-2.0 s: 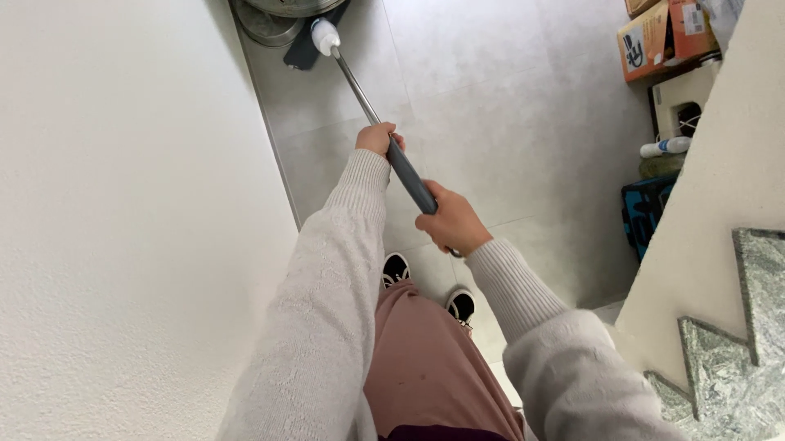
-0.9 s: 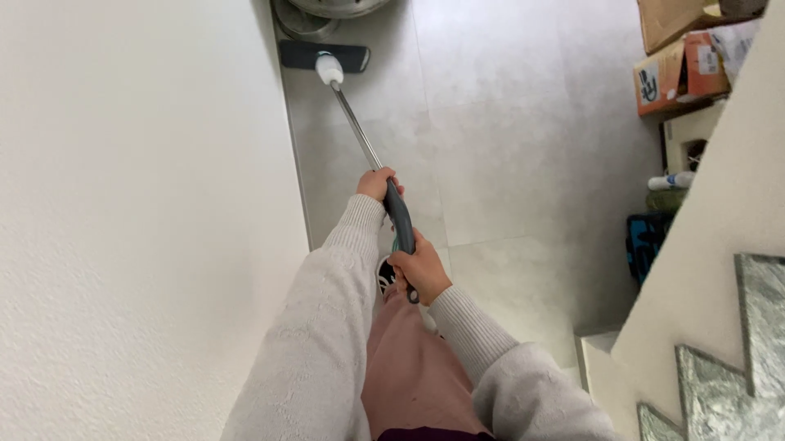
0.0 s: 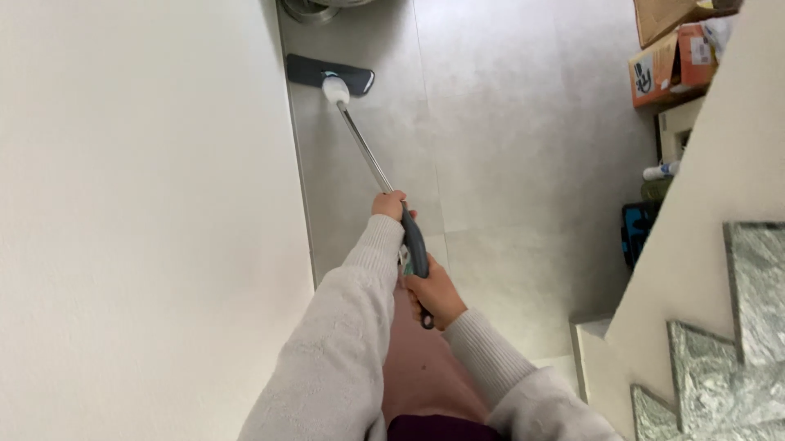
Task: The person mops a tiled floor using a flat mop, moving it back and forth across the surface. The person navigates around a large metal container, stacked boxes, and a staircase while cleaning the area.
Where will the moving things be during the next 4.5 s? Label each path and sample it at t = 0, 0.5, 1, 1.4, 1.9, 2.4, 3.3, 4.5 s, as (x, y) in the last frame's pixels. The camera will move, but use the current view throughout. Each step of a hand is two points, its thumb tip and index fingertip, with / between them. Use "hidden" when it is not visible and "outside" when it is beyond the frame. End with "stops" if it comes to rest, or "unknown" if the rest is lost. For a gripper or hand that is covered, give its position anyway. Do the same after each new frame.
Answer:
gray flat mop with metal pole: (373, 164) (431, 298) (372, 256) (341, 237) (316, 164) (309, 110) (407, 319) (378, 92)
left hand: (407, 198)/(404, 201) (469, 295)/(476, 303) (407, 267)/(405, 270) (389, 243)/(387, 249) (343, 193)/(343, 196) (358, 162)/(331, 151) (448, 343)/(440, 337) (400, 128)/(393, 133)
right hand: (406, 283)/(405, 272) outside/(488, 402) (398, 399)/(404, 369) (357, 374)/(374, 356) (314, 280)/(328, 260) (326, 172)/(326, 174) (426, 432)/(430, 427) (391, 187)/(400, 167)

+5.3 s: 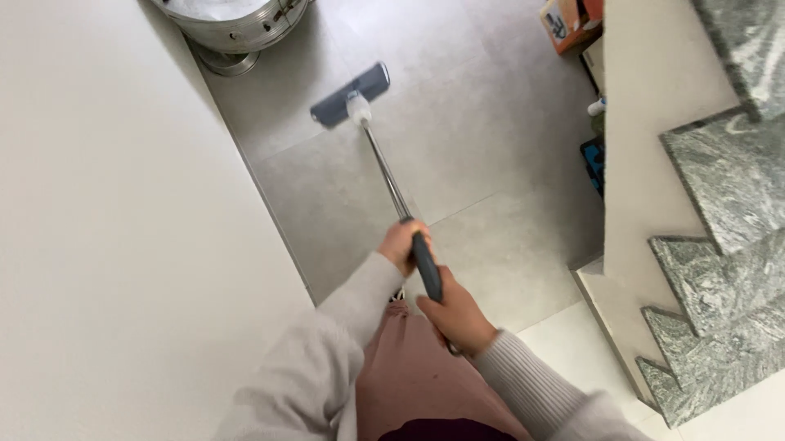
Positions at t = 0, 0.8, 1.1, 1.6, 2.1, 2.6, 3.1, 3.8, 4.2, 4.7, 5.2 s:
gray flat mop with metal pole: (395, 194) (431, 179) (380, 76) (396, 47) (487, 163) (544, 214) (491, 59) (515, 52) (596, 163) (656, 280) (623, 258)
left hand: (431, 233)/(426, 231) (459, 216)/(451, 215) (403, 114)/(398, 116) (424, 89)/(415, 91) (516, 204)/(502, 202) (570, 252)/(559, 250) (499, 99)/(491, 103) (537, 100)/(519, 94) (630, 204)/(610, 202) (664, 307)/(654, 306) (616, 276)/(617, 287)
right hand: (422, 301)/(422, 279) (472, 284)/(468, 259) (403, 165)/(411, 141) (417, 132)/(424, 113) (518, 265)/(522, 249) (594, 333)/(590, 312) (497, 147)/(503, 127) (538, 147)/(543, 132) (623, 277)/(626, 253) (730, 435)/(729, 412) (707, 406)/(694, 374)

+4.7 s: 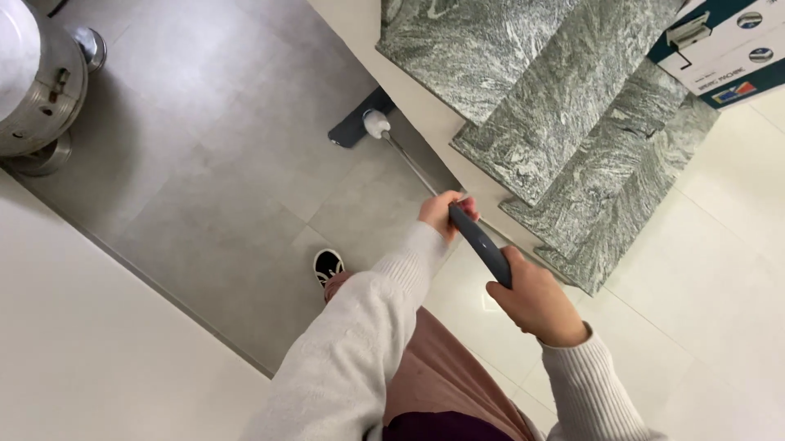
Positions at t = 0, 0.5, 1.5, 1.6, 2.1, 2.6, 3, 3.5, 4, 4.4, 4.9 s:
gray flat mop with metal pole: (421, 175) (395, 169) (275, 105) (296, 130) (395, 237) (286, 180) (168, 142) (180, 186) (259, 287) (247, 286) (125, 226)
left hand: (463, 195)/(462, 198) (430, 187)/(435, 196) (316, 156)/(316, 131) (343, 176)/(345, 156) (453, 262)/(449, 262) (354, 206)/(339, 207) (238, 182)/(232, 170) (268, 202)/(255, 205) (334, 266)/(323, 280) (324, 266)/(312, 282) (218, 238)/(208, 226)
right hand: (492, 284)/(497, 264) (467, 268)/(465, 244) (312, 167)/(321, 165) (340, 201)/(348, 198) (525, 353)/(511, 295) (387, 248)/(364, 217) (229, 213)/(220, 179) (213, 275)/(231, 246) (371, 395)/(356, 350) (363, 391)/(347, 334) (178, 305)/(177, 271)

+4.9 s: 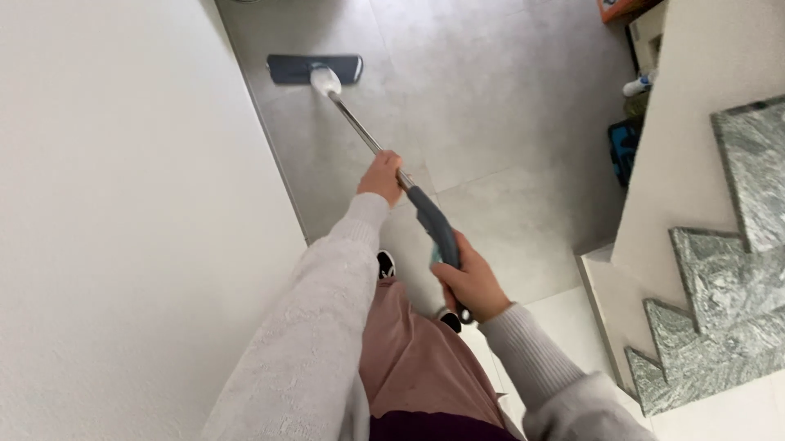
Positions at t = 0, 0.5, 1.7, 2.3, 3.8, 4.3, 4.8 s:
gray flat mop with metal pole: (368, 140) (325, 125) (398, 317) (316, 203) (454, 358) (404, 235) (479, 326)
left hand: (402, 184)/(400, 167) (361, 179)/(358, 156) (447, 314)/(439, 321) (356, 225)/(335, 203) (461, 338)/(453, 334) (422, 255)/(410, 247) (487, 323)/(485, 332)
right hand: (434, 271)/(435, 232) (373, 255)/(380, 214) outside (340, 319)/(352, 274) outside (419, 334)/(430, 298) outside

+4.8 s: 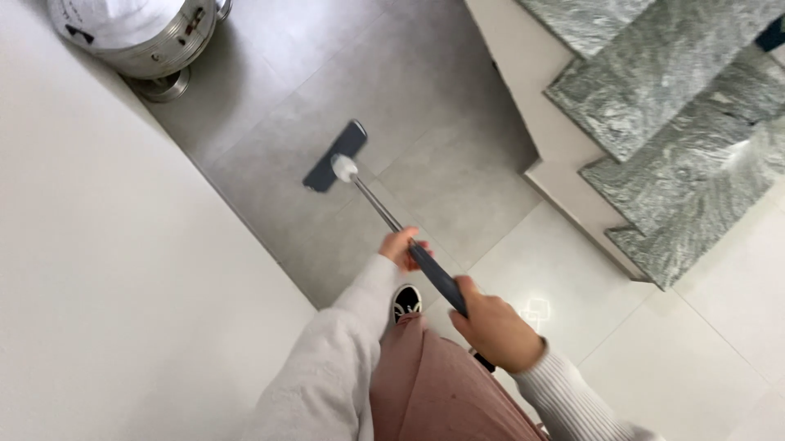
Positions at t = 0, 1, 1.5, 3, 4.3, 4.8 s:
gray flat mop with metal pole: (384, 213) (457, 221) (372, 96) (570, 192) (579, 117) (696, 222)
left hand: (417, 229)/(422, 239) (475, 232)/(473, 235) (395, 120)/(395, 129) (608, 222)/(595, 222) (615, 154)/(603, 156) (692, 238)/(680, 243)
right hand: (454, 311)/(456, 295) (527, 321)/(534, 301) (406, 154)/(413, 142) (654, 279)/(658, 266) (648, 191)/(660, 184) outside

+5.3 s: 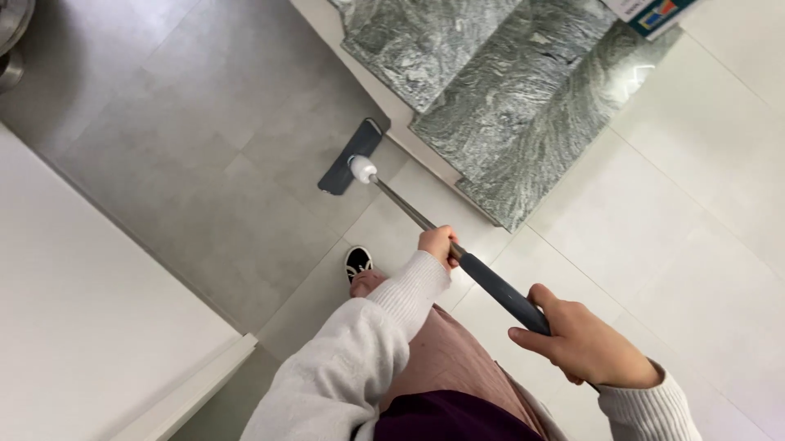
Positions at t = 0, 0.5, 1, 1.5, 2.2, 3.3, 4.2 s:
gray flat mop with metal pole: (417, 217) (321, 137) (279, 115) (398, 236) (427, 274) (200, 176) (362, 347)
left hand: (454, 240)/(448, 241) (368, 168)/(367, 172) (325, 151)/(314, 144) (440, 249)/(436, 245) (473, 288)/(470, 283) (261, 203)/(245, 197) (427, 342)/(416, 339)
right hand: (510, 333)/(541, 326) (389, 214)/(394, 197) (317, 194)/(336, 181) (477, 353)/(497, 348) (529, 392)/(566, 393) (254, 246)/(269, 234) outside

